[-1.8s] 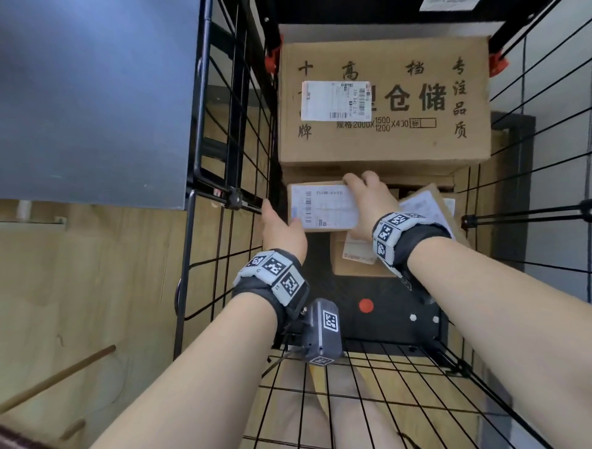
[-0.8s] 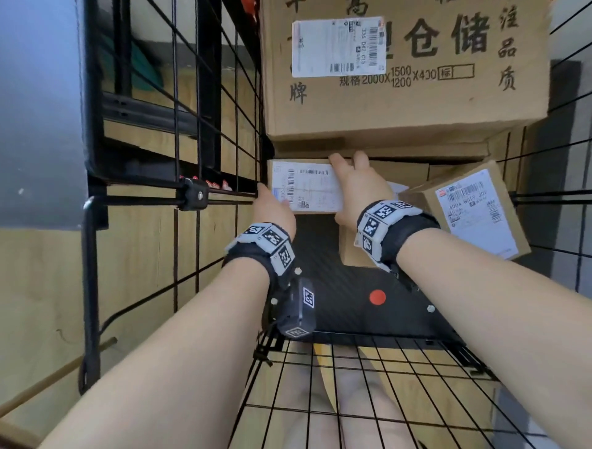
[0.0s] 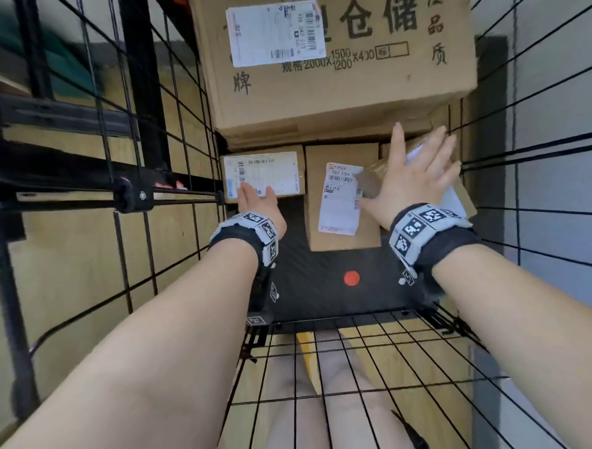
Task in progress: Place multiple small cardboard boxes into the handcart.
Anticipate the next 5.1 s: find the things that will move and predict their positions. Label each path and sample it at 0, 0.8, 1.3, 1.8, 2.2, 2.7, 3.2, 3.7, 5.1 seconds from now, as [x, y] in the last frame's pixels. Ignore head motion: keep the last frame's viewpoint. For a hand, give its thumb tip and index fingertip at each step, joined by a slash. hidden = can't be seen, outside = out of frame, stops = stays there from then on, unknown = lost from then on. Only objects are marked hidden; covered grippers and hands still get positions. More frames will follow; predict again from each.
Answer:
small cardboard box with red-marked label: [426, 185] [252, 219] [260, 226] [269, 222] [278, 226] stops
left hand: [272, 220]/[264, 186] [237, 242]/[231, 234] [253, 249]/[246, 243] [252, 230]/[228, 235] [273, 249]/[264, 232] [275, 224]/[266, 181] [272, 231]/[267, 194] [272, 259]/[275, 246] unknown
right hand: [358, 198]/[401, 125] [261, 266]/[256, 200] [276, 259]/[251, 198] [311, 262]/[296, 224] [319, 254]/[321, 201] [327, 246]/[337, 190] [339, 244]/[350, 189] [394, 273]/[392, 261] unknown

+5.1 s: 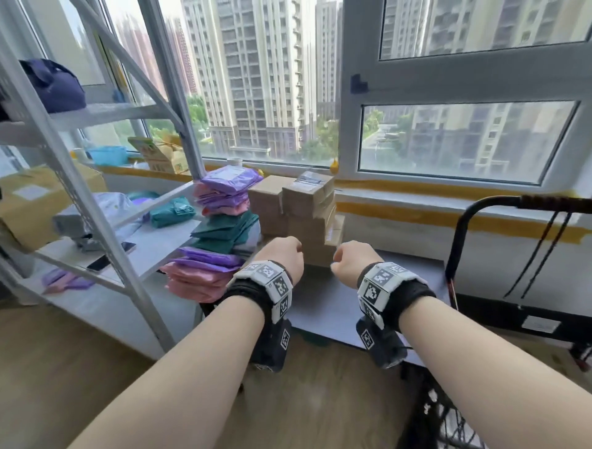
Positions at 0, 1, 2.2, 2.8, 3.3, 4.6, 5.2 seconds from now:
small cardboard box with full-face label: [270, 194] [270, 194] [316, 170] [478, 227] outside [562, 430] [550, 447]
small cardboard box with torn label: [309, 193] [309, 193] [362, 197] [570, 295] outside outside outside
left hand: [298, 248]/[300, 241] [274, 199]/[260, 183] [318, 178]/[307, 164] [491, 238]/[459, 213] outside/[571, 288] [573, 448]/[551, 438] [546, 447]/outside
right hand: [336, 263]/[335, 265] [279, 188]/[295, 180] [335, 185]/[369, 175] [530, 278]/outside outside outside outside

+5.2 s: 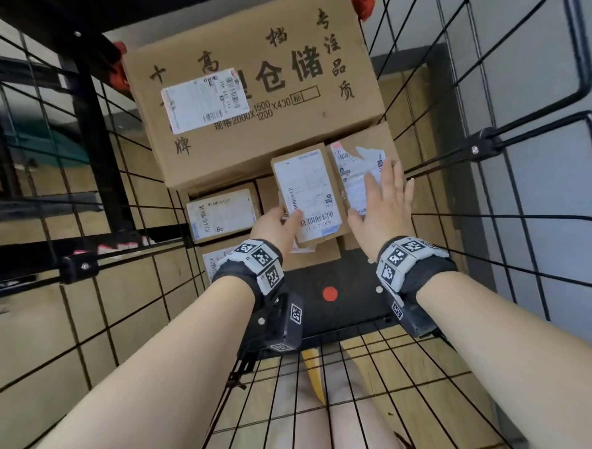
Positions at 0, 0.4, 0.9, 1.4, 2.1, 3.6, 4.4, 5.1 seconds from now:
left hand: [298, 208]/[292, 212] [302, 195]/[296, 200] [299, 196]/[291, 196] [290, 223]/[279, 210] [3, 393]/[73, 310] unknown
right hand: [351, 206]/[367, 169] [351, 205]/[359, 178] [328, 222]/[349, 182] [324, 233]/[345, 178] [204, 377]/[225, 257] unknown

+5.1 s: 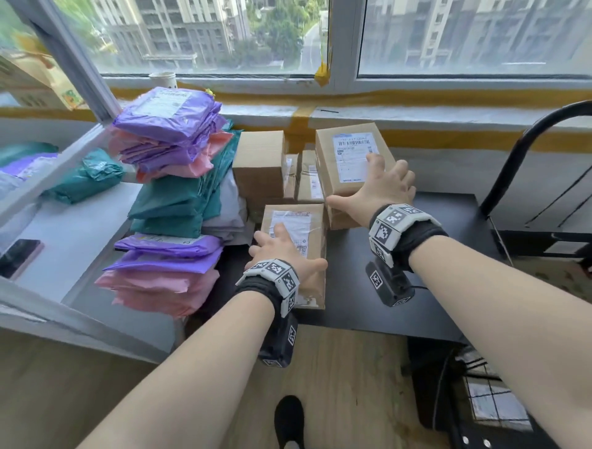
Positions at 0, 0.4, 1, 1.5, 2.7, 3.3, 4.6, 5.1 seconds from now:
flat taped cardboard box: [293, 252] [388, 255] [589, 284] outside [535, 379] [508, 352] [529, 352] [560, 360]
cardboard box with blue-tabbed label: [356, 171] [505, 207] outside outside outside outside outside outside
left hand: [326, 262]/[280, 226] [458, 287]/[388, 237] outside outside [572, 410]/[561, 370] [528, 368]/[532, 351] [542, 344]/[532, 352] outside/[577, 421]
right hand: [326, 197]/[372, 160] [499, 253]/[562, 204] outside outside outside outside outside outside

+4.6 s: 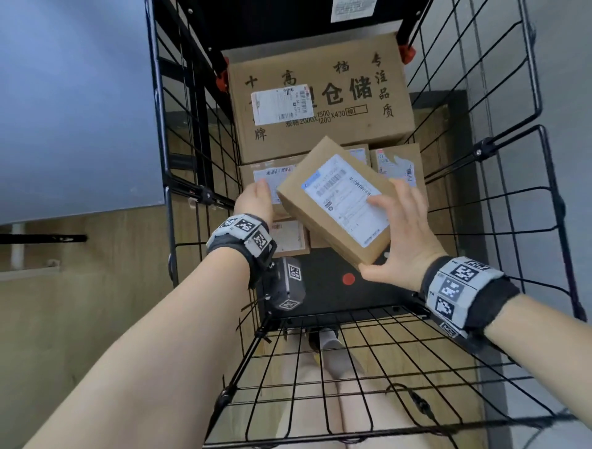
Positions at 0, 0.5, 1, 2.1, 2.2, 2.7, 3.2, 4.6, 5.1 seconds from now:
flat taped cardboard box: [273, 185] [289, 188] stops
cardboard box with blue-tabbed label: [340, 201] [350, 268] [364, 275] [388, 265] [388, 264] [381, 273] stops
left hand: [261, 176]/[268, 187] [319, 254]/[299, 251] [347, 280]/[332, 271] [358, 270]/[354, 258] [355, 265]/[351, 252] [354, 242]/[349, 236] [325, 199]/[316, 184] unknown
right hand: [359, 269]/[370, 201] [385, 314]/[362, 239] [399, 289]/[385, 240] [385, 247]/[412, 267] [377, 268]/[400, 257] [389, 254]/[402, 256] [376, 188]/[403, 206] unknown

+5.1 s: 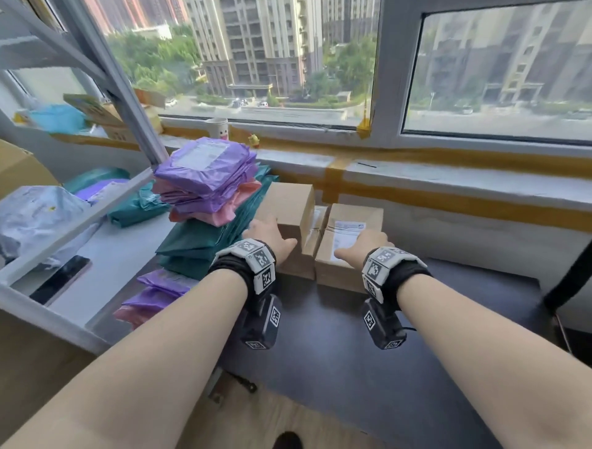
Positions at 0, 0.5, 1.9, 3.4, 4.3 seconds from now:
plain-sided small cardboard box: [285, 213] [285, 213] [426, 231] outside outside
creased cardboard box with small label: [350, 244] [350, 244] [505, 285] hidden outside
left hand: [294, 239]/[272, 223] [307, 219]/[275, 204] [459, 277]/[411, 210] outside outside
right hand: [337, 253]/[356, 249] [315, 249]/[363, 235] [462, 292]/[535, 295] unknown

